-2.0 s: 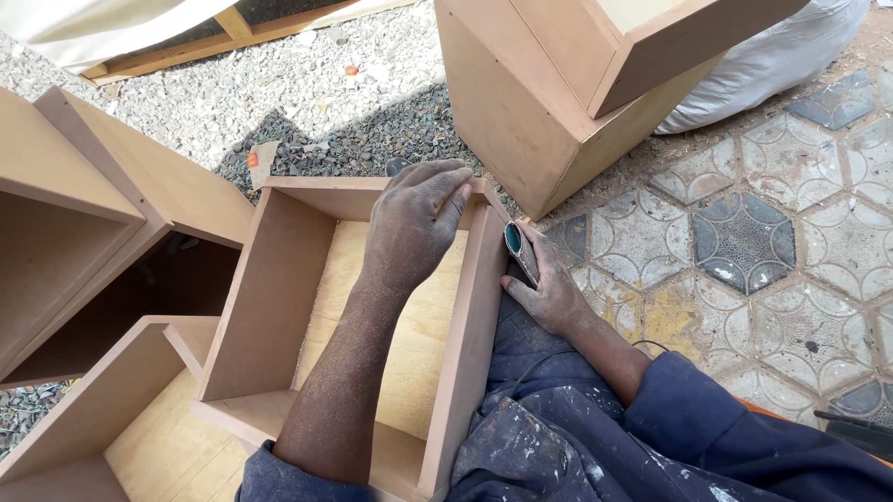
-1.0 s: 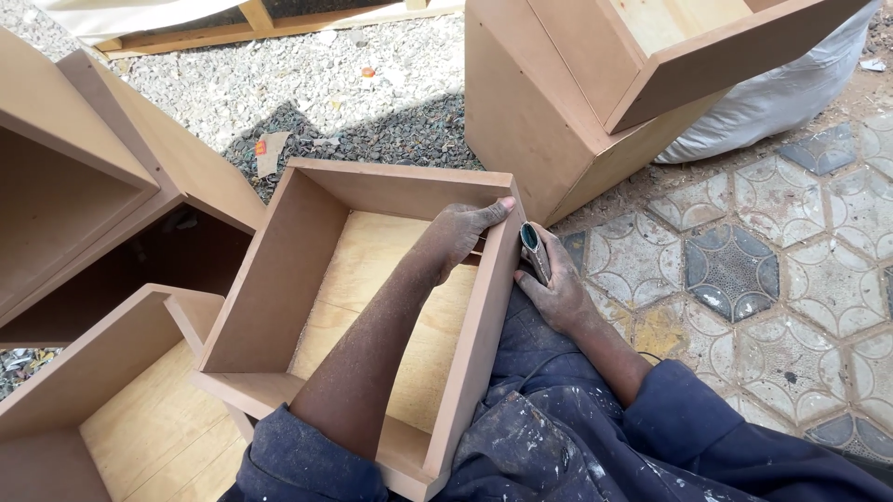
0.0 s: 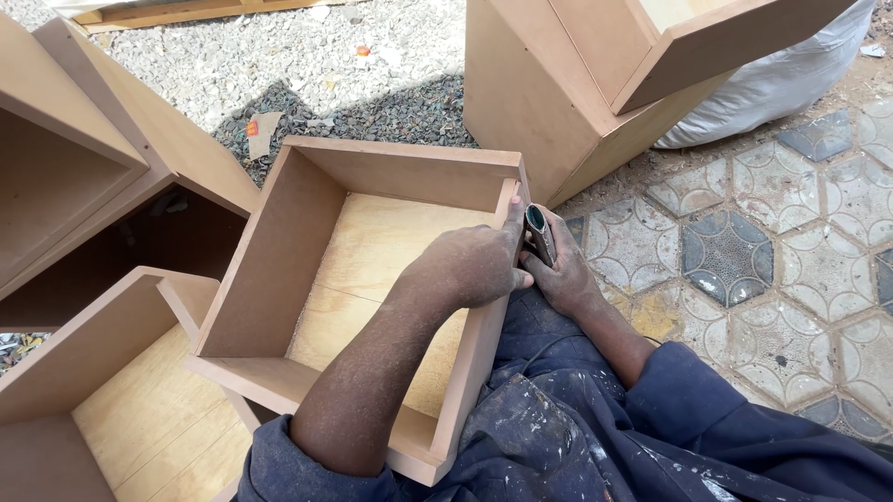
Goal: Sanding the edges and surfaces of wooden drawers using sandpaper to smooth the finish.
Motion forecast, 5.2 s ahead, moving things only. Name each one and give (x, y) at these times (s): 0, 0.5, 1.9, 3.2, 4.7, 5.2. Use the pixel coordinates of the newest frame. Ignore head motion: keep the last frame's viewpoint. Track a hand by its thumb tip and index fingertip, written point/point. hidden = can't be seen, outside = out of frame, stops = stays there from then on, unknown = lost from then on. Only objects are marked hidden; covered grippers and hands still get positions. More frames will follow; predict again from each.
wooden drawer with plywood bottom: (366, 296) (359, 295) (369, 303) (359, 288) (362, 279) (366, 276)
folded sandpaper: (540, 234) (547, 226) (517, 306) (488, 313) (469, 307) (506, 212)
left hand: (528, 275)/(510, 205) (499, 261)/(486, 267) (477, 159)/(466, 158) (472, 156)/(450, 148) stops
right hand: (520, 253)/(534, 207) (520, 258)/(547, 198) (532, 325)/(490, 293) (510, 329)/(464, 298) (477, 298)/(440, 302) (504, 219)/(498, 201)

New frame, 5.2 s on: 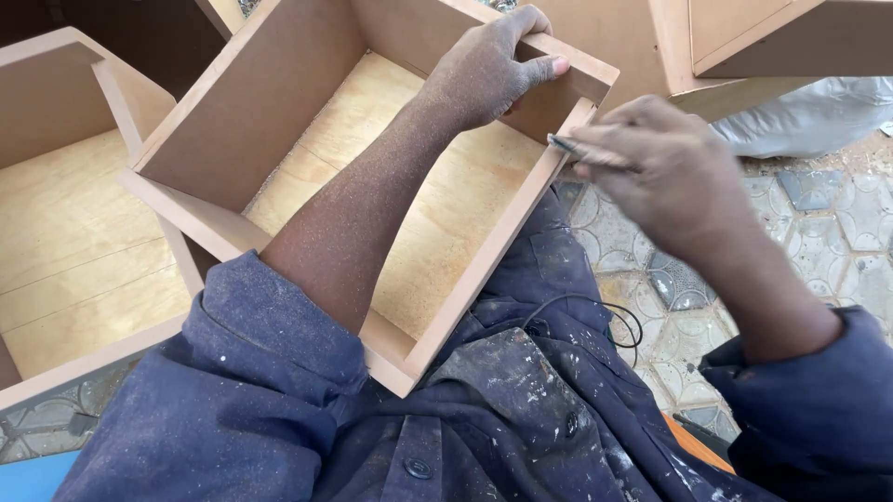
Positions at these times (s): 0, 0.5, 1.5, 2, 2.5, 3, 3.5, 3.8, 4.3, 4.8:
folded sandpaper: (586, 153) (576, 185) (480, 260) (527, 240) (570, 195) (535, 173) (556, 164) (546, 179) (522, 221) (549, 152)
left hand: (563, 69)/(541, 47) (560, 69)/(541, 42) (561, 53)/(528, 48) (557, 71)/(542, 37) (550, 69)/(523, 64) (557, 71)/(528, 69) (552, 68)/(535, 71) (550, 70)/(530, 53) (549, 79)/(530, 47) (552, 76)/(538, 49)
right hand: (583, 160)/(581, 136) (553, 152)/(565, 117) (439, 251)/(453, 202) (487, 220)/(509, 192) (558, 173)/(571, 123) (537, 195)/(530, 141) (561, 191)/(549, 117) (543, 214)/(533, 140) (531, 257)/(514, 181) (560, 151)/(555, 115)

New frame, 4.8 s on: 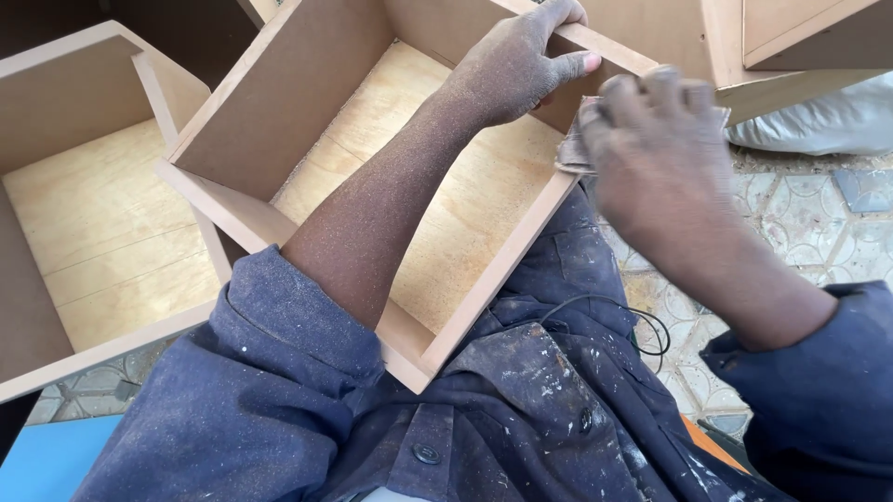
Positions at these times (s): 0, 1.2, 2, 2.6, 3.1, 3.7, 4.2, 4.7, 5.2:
folded sandpaper: (589, 142) (618, 185) (634, 143) (623, 150) (643, 102) (619, 160) (592, 180) (619, 171) (635, 134)
left hand: (594, 63)/(580, 35) (632, 110)/(588, 138) (613, 108)/(626, 73) (609, 107)/(621, 80) (610, 101)/(626, 65) (613, 112)/(619, 28) (612, 119)/(611, 75) (622, 123)/(612, 84) (619, 116)/(608, 82)
right hand: (601, 142)/(597, 104) (605, 203)/(630, 146) (632, 142)/(644, 108) (626, 157)/(630, 129) (639, 101)/(667, 60) (613, 173)/(603, 134) (580, 190)/(586, 161) (601, 165)/(621, 146) (626, 138)/(644, 104)

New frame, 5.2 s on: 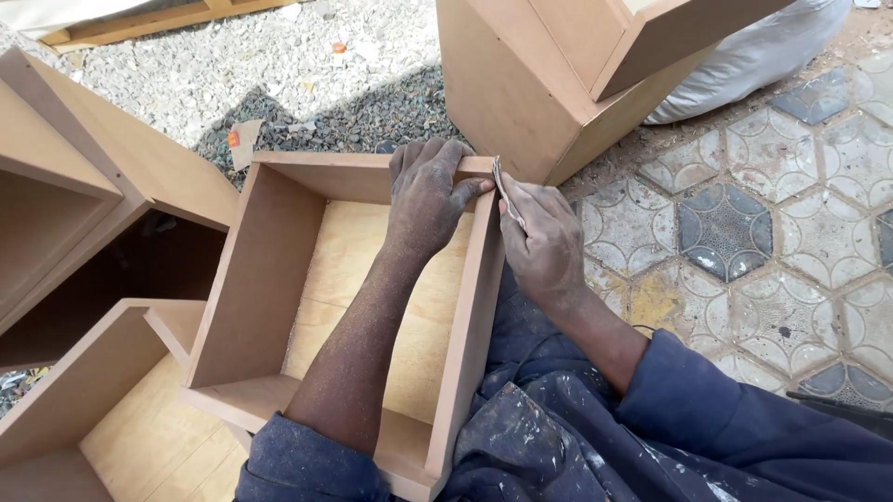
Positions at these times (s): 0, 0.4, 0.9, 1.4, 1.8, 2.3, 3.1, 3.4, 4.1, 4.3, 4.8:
folded sandpaper: (507, 195) (504, 201) (513, 221) (501, 208) (500, 208) (528, 238) (532, 237) (517, 199) (531, 218) (517, 213) (509, 205)
left hand: (491, 186)/(470, 164) (488, 186)/(469, 166) (487, 185)/(467, 164) (483, 187)/(462, 167) (481, 187)/(459, 166) (476, 188)/(463, 160) (476, 186)/(464, 152) (475, 182)/(457, 135) (509, 177)/(458, 141) (502, 172)/(455, 140) (476, 172)/(470, 143)
right hand: (502, 201)/(500, 172) (499, 204)/(495, 177) (510, 227)/(508, 206) (500, 214)/(493, 186) (499, 214)/(493, 185) (529, 243)/(525, 230) (534, 246)/(529, 236) (519, 206)/(503, 182) (526, 231)/(524, 195) (497, 232)/(510, 183) (507, 232)/(506, 172)

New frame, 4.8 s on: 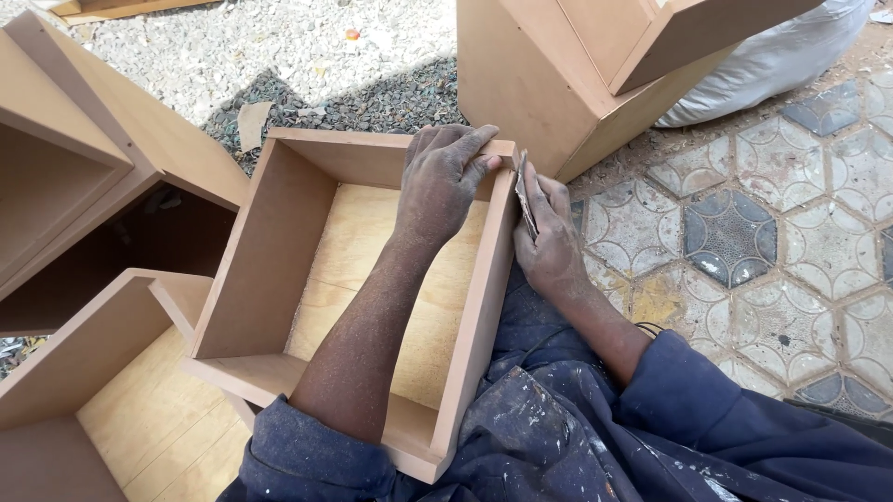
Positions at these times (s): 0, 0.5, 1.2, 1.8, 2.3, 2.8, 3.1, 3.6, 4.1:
wooden drawer with plywood bottom: (357, 290) (356, 287) (364, 285) (366, 286) (366, 284) (363, 286) (360, 290) (371, 291) (399, 291)
folded sandpaper: (526, 195) (529, 199) (523, 198) (533, 161) (528, 166) (520, 191) (520, 184) (535, 234) (540, 234)
left hand: (496, 160)/(492, 130) (495, 159)/(493, 137) (493, 159)/(490, 137) (492, 165)/(475, 122) (493, 167)/(470, 113) (498, 170)/(488, 140) (495, 168)/(489, 144) (523, 184)/(480, 142) (517, 162)/(466, 130)
right hand: (523, 222)/(526, 161) (519, 208)/(520, 172) (525, 219)/(521, 184) (531, 181)/(515, 146) (526, 183)/(505, 144) (519, 211)/(522, 165) (517, 203)/(517, 157) (551, 248)/(532, 226) (558, 255)/(540, 231)

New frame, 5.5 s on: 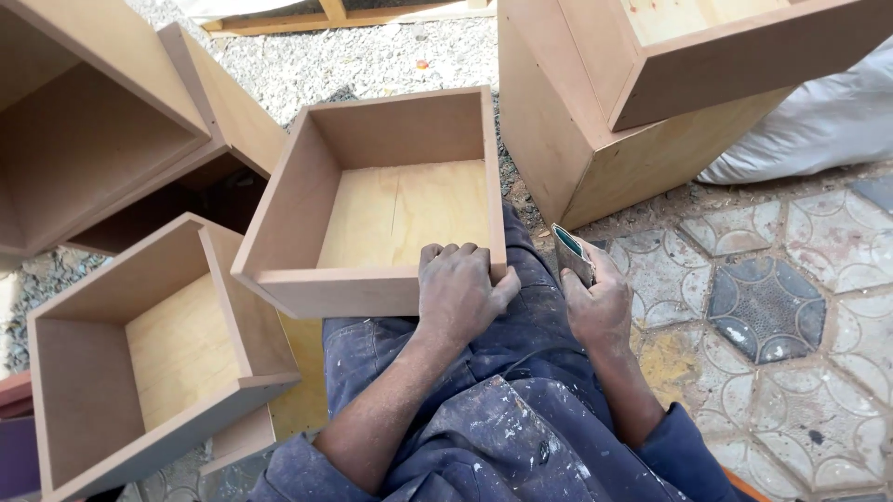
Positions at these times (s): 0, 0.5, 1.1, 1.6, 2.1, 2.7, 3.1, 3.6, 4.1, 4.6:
wooden drawer with plywood bottom: (380, 206) (384, 205) (377, 218) (369, 225) (371, 224) (365, 233) (359, 237) (370, 243) stops
folded sandpaper: (572, 257) (557, 265) (523, 273) (462, 282) (454, 298) (444, 315) (461, 234) (456, 285) (447, 300) (465, 307)
left hand: (513, 272)/(487, 278) (485, 305)/(462, 303) (470, 325)/(441, 324) (447, 306)/(424, 305) (442, 293)/(436, 291) (442, 291)/(430, 292) (445, 300)/(428, 290) (454, 331)/(413, 266) (453, 340)/(412, 272) (454, 327)/(423, 301)
right hand: (562, 272)/(567, 240) (544, 274)/(553, 251) (500, 276)/(507, 255) (463, 312)/(451, 235) (454, 300)/(434, 260) (434, 305)/(418, 297) (462, 234)/(443, 230) (452, 275)/(430, 295) (436, 305)/(422, 304) (450, 300)/(433, 288)

